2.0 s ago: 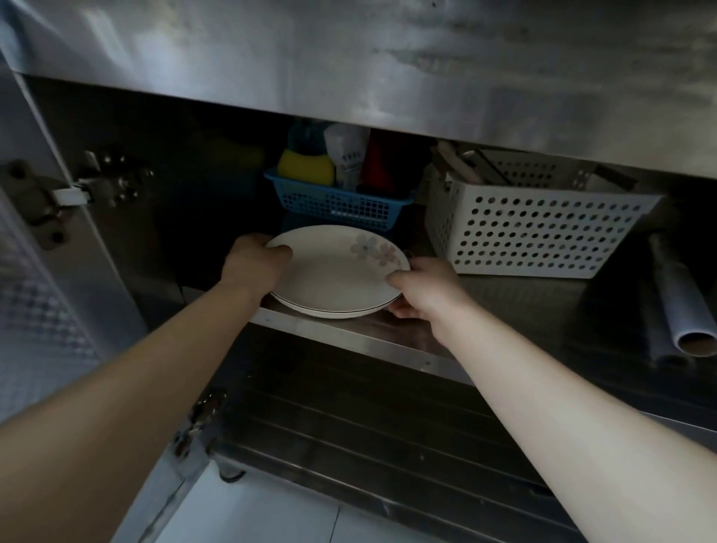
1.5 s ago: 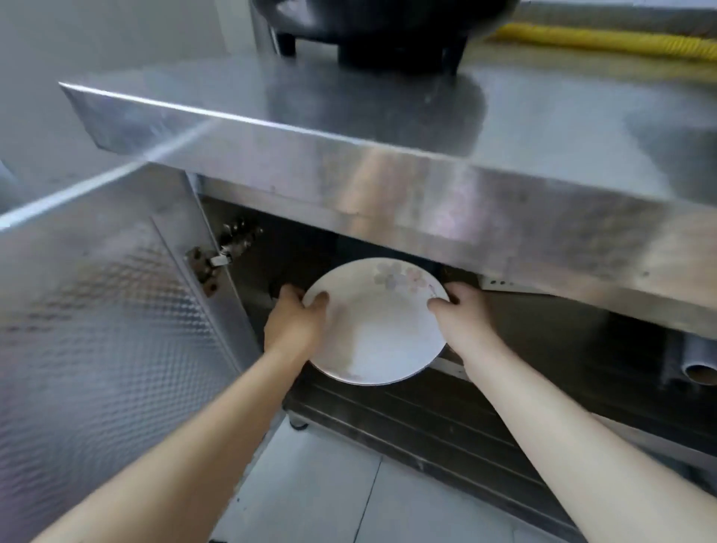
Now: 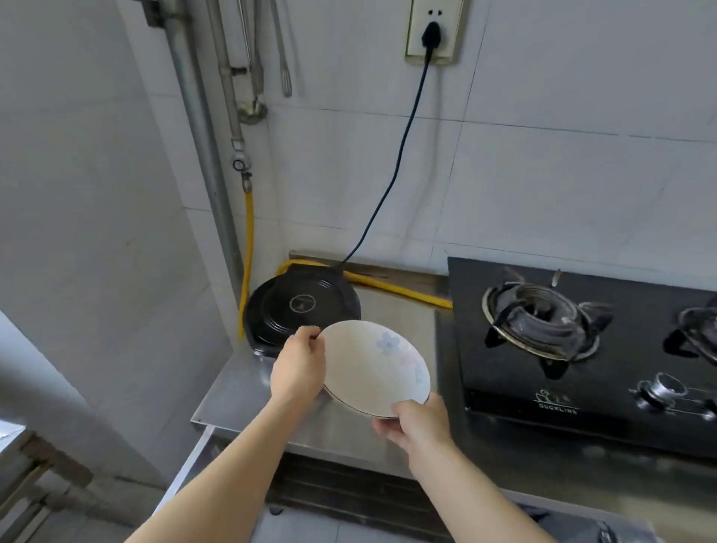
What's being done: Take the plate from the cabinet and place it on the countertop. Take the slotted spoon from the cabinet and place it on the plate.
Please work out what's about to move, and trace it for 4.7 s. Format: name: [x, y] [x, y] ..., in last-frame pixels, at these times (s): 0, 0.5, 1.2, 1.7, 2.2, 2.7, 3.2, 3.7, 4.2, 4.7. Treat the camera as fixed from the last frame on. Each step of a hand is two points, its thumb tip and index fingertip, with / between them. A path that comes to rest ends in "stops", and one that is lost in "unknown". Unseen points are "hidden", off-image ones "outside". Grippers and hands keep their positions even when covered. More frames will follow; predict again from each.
white floral plate: [373, 368] [408, 337] [404, 326] stops
white perforated utensil basket: [384, 439] [384, 439] [384, 439] [384, 439] [384, 439] [384, 439] [384, 439] [404, 414] [415, 441] [416, 450]
left hand: [319, 333]/[318, 328] [375, 319]/[381, 296] [389, 338]/[395, 314] [379, 335]/[381, 315] [340, 458]/[337, 464] [353, 465]/[345, 462] [368, 417]/[361, 396] [366, 402]/[353, 380] [388, 431]/[386, 414] [387, 437]/[389, 427]
right hand: [395, 419]/[403, 387] [425, 366]/[442, 346] [421, 355]/[443, 339] [418, 345]/[409, 333] [361, 460]/[354, 472] [390, 470]/[394, 473] [406, 409]/[413, 425] [415, 397]/[417, 370] [427, 432]/[416, 422] [416, 433]/[413, 419]

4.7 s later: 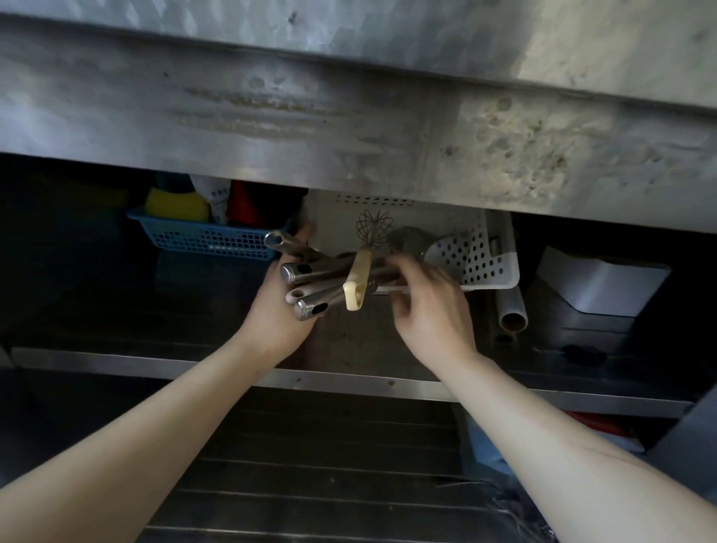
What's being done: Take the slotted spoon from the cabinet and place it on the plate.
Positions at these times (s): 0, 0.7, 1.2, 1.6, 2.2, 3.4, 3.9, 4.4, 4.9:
metal slotted spoon (spatula): [364, 282] [367, 240] [388, 220] [454, 238] [370, 296] hidden outside outside outside
white perforated utensil basket: [412, 246] [409, 245] [393, 253] [387, 250] hidden hidden hidden hidden hidden
left hand: [335, 292]/[340, 269] [354, 266]/[349, 242] [376, 233]/[350, 221] [340, 224]/[330, 220] [286, 222]/[302, 227] unknown
right hand: [397, 296]/[388, 265] [355, 246]/[367, 229] [367, 218]/[389, 234] [437, 228]/[432, 226] [393, 268]/[397, 287] unknown

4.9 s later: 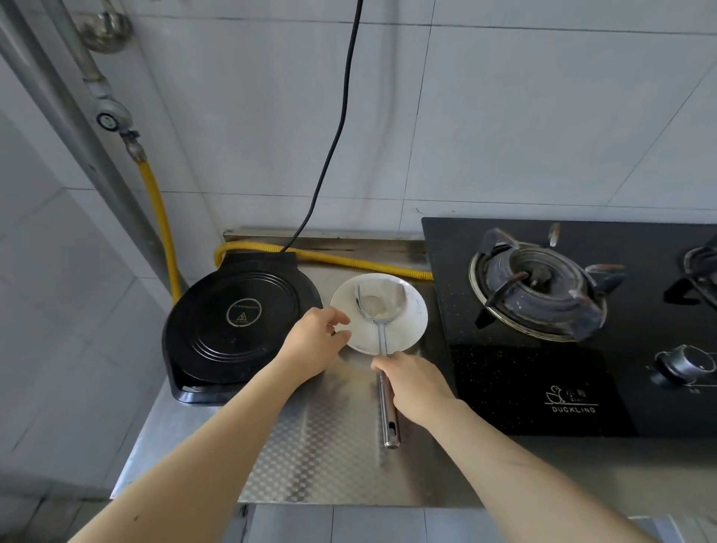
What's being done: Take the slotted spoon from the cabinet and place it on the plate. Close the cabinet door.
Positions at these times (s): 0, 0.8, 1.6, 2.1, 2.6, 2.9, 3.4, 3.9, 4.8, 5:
metal cabinet door with pinkish front: [184, 509] [184, 509] outside outside [302, 500] [287, 481] [264, 472] stops
left hand: [347, 327]/[348, 315] [133, 430]/[136, 395] outside outside outside/[302, 534] [325, 518]/[317, 477] outside/[467, 527] outside outside outside/[571, 539]
right hand: [405, 380]/[378, 365] [202, 448]/[178, 431] outside outside outside/[410, 533] outside/[440, 537] outside outside outside outside

